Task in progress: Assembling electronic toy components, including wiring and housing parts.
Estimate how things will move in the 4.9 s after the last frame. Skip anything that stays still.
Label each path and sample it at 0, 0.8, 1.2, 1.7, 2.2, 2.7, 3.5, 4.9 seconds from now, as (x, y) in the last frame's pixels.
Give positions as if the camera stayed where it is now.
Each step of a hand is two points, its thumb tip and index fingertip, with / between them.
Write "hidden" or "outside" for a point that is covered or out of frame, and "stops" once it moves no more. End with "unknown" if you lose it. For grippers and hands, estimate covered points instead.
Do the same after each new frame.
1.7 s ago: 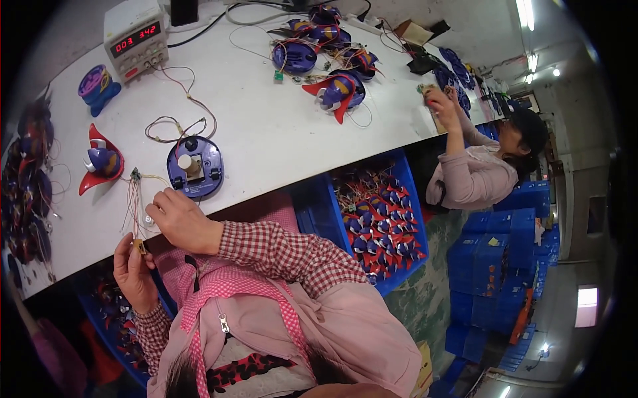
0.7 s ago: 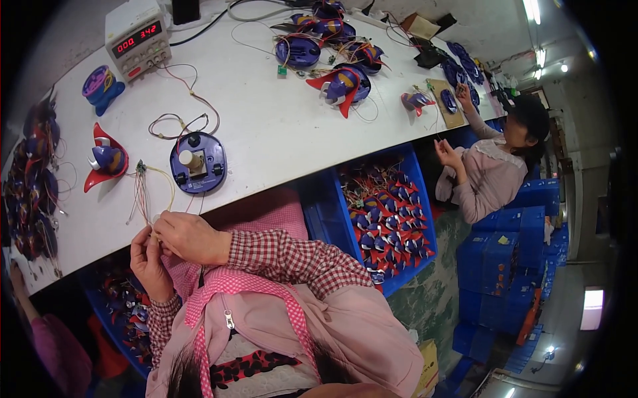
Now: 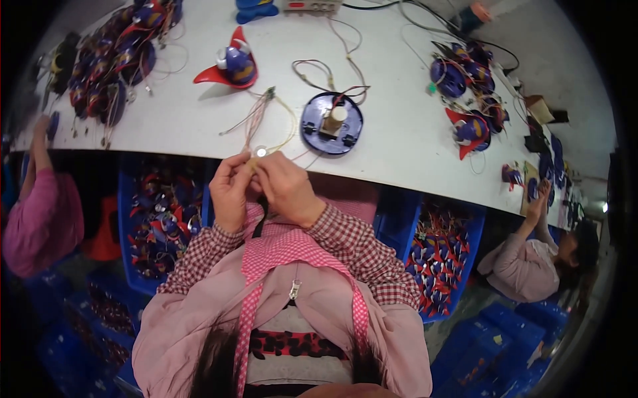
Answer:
purple horned toy head with red collar: (235, 64) (235, 64) (235, 64) (235, 64) (243, 53) (281, 80) (290, 84) (124, 158)
round purple toy base: (332, 123) (331, 119) (335, 121) (318, 124) (318, 124) (318, 124) (314, 113) (154, 151)
wire harness with circuit boards and speaker: (257, 119) (249, 123) (249, 123) (249, 123) (251, 126) (299, 126) (276, 130) (166, 173)
wired test plug with beige handle: (335, 119) (343, 115) (362, 128) (400, 126) stops
left hand: (250, 166)/(249, 154) (334, 148)/(322, 88) (339, 148)/(327, 91) (253, 104)/(224, 81) (269, 71)/(241, 50) (294, 91)/(299, 79) (300, 80)/(319, 80) (127, 161)/(142, 137)
right hand: (260, 176)/(259, 165) (328, 116)/(340, 104) (362, 119)/(368, 116) (417, 112)/(422, 109) (273, 99)/(272, 82) (343, 107)/(345, 103) (337, 69)/(341, 66) (233, 170)/(234, 157)

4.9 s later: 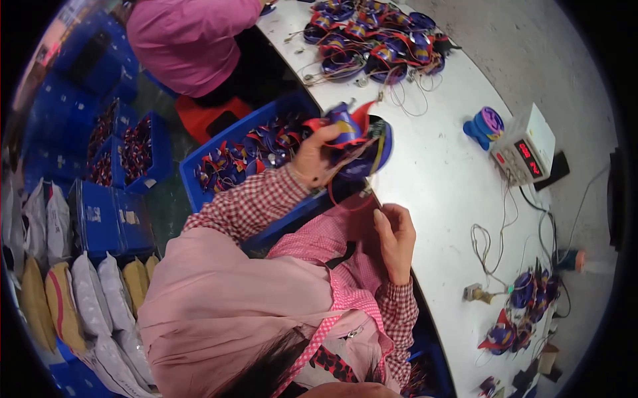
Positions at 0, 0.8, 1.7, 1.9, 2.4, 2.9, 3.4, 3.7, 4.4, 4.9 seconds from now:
purple horned toy head with red collar: (346, 124) (219, 122) (229, 200) hidden hidden hidden hidden hidden hidden hidden
wire harness with circuit boards and speaker: (344, 164) (236, 138) hidden hidden hidden hidden hidden hidden hidden hidden
wired test plug with beige handle: (477, 294) (477, 294) (477, 294) (477, 294) (477, 294) (477, 294) (477, 294) (477, 294) (477, 294) (470, 279)
purple horned toy head with red collar: (499, 336) (499, 336) (499, 336) (499, 336) (499, 336) (497, 339) (486, 377) (455, 237) (444, 180) (447, 180)
round purple toy base: hidden hidden hidden hidden (502, 342) (502, 347) (488, 383) (452, 301) (451, 266) (451, 265)
wire harness with circuit boards and speaker: hidden hidden hidden hidden hidden hidden outside (414, 254) (427, 252) (427, 252)
left hand: (334, 122)/(355, 122) (214, 128)/(227, 128) (227, 210)/(225, 199) (216, 178)/(207, 173) (495, 341)/(514, 324) (487, 348)/(507, 325) (462, 365)/(513, 367) (429, 229)/(471, 226) (453, 182)/(474, 176) (456, 246)/(459, 234)
right hand: (378, 216)/(385, 208) (400, 224)/(399, 222) (386, 221)/(389, 218) (427, 267)/(436, 262) (502, 357)/(501, 356) (504, 355)/(500, 356) (487, 394)/(485, 392) (464, 316)/(461, 313) (474, 303)/(487, 306) (475, 280)/(477, 278)

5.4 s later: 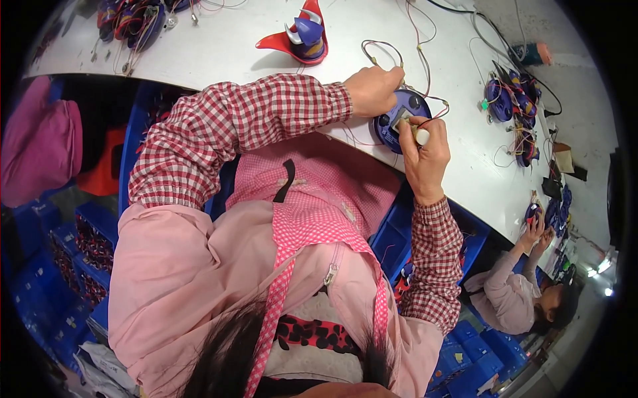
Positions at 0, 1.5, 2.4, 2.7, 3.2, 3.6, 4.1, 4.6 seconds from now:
wire harness with circuit boards and speaker: (351, 134) (291, 117) (290, 93) (288, 90) (289, 87) (291, 89) (294, 84) (291, 94)
left hand: (391, 94)/(393, 84) (304, 156)/(308, 140) (304, 154)/(305, 146) (297, 144)/(302, 149) (300, 143)/(303, 150) (295, 141)/(305, 143) (292, 148)/(299, 144) (276, 137)/(281, 140)
right hand: (406, 122)/(416, 121) (286, 86)/(287, 80) (303, 147)/(304, 133) (306, 140)/(309, 129) (309, 139)/(314, 129) (318, 141)/(320, 133) (321, 137)/(320, 131) (296, 146)/(302, 140)

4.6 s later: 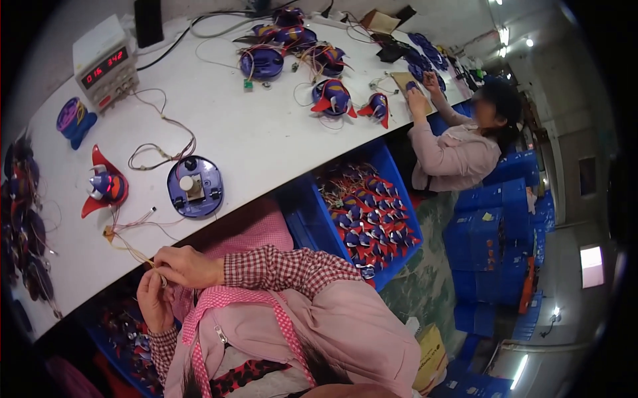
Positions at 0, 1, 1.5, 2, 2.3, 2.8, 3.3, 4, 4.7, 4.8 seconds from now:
wired test plug with beige handle: (190, 186) (190, 186) (190, 186) (190, 186) (190, 186) (199, 184) (242, 128) (226, 133) stops
purple horned toy head with red collar: (106, 186) (106, 186) (106, 186) (106, 186) (106, 186) (106, 186) (106, 186) (113, 167) (146, 178) (162, 184)
round purple toy base: (195, 187) (195, 187) (195, 187) (195, 187) (191, 185) (193, 170) (188, 187) (188, 187) (188, 187) (200, 184)
wire harness with circuit boards and speaker: (128, 244) (127, 240) (129, 240) (123, 234) (123, 234) (123, 234) (123, 234) (136, 239) (204, 201) (209, 209)
left hand: (153, 274)/(158, 271) (149, 266)/(156, 274) (152, 264)/(159, 273) (156, 280)/(141, 271) (197, 227)/(155, 194) (219, 199)/(174, 161) (172, 246)/(149, 233) (127, 175)/(103, 159) (153, 185)/(158, 166) (169, 192)/(174, 174)
right hand: (159, 272)/(159, 264) (165, 276)/(163, 269) (169, 274)/(165, 267) (205, 234)/(204, 219) (202, 183)/(202, 157) (193, 183)/(196, 176) (236, 116)/(238, 117) (124, 224)/(117, 220) (197, 162)/(201, 154) (202, 151)/(207, 143)

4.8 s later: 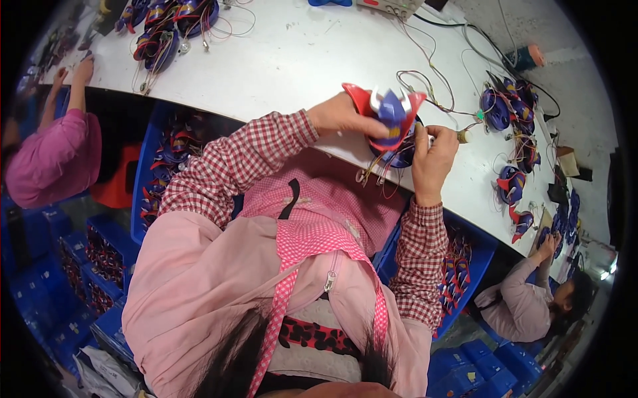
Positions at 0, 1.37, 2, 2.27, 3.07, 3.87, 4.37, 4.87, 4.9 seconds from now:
purple horned toy head with red collar: (388, 116) (117, 61) hidden hidden hidden hidden hidden hidden hidden
purple horned toy head with red collar: (510, 184) (510, 184) (510, 184) (510, 184) (467, 215) (317, 76) (307, 29) (299, 43) (298, 49)
round purple toy base: hidden hidden hidden hidden (486, 213) (431, 178) (393, 132) (395, 120) (395, 120)
wire harness with circuit boards and speaker: hidden hidden hidden hidden hidden (314, 169) (293, 112) stops
left hand: (387, 128)/(392, 118) (114, 65)/(115, 53) (106, 51)/(96, 52) (261, 9)/outside (460, 196)/(487, 211) (327, 125)/(325, 74) (321, 62)/(284, 23) (312, 72)/(283, 47) (314, 75)/(288, 48)
right hand: (422, 127)/(430, 126) (320, 153)/(329, 138) (528, 201)/(526, 199) (523, 191)/(522, 189) (484, 208)/(485, 196) (449, 189)/(447, 172) (415, 117)/(411, 108) (466, 145)/(478, 138) (466, 143)/(476, 138)

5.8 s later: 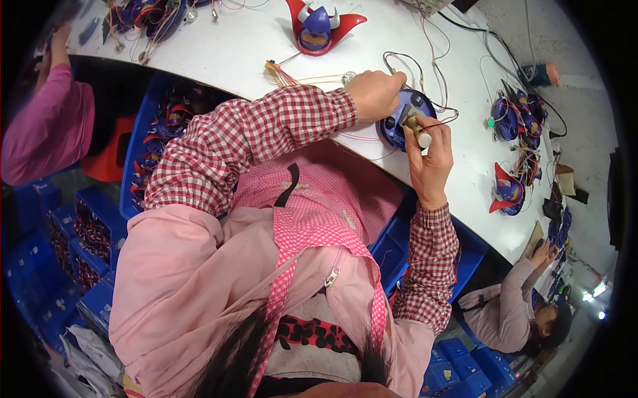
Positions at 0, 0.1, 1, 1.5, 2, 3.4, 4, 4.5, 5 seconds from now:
wire harness with circuit boards and speaker: (289, 77) (289, 77) (289, 77) (289, 87) (295, 88) (287, 87) (287, 86) (287, 85) (280, 84)
left hand: (396, 95)/(396, 85) (396, 95)/(396, 86) (260, 63)/(275, 46) (272, 69)/(281, 56) (277, 70)/(282, 59) (276, 121)/(284, 116) (289, 137)/(291, 134) (290, 134)/(289, 132) (292, 130)/(293, 127)
right hand: (410, 130)/(420, 122) (408, 131)/(418, 123) (424, 141)/(430, 135) (347, 137)/(352, 128) (350, 84)/(356, 69) (342, 88)/(347, 84) stops

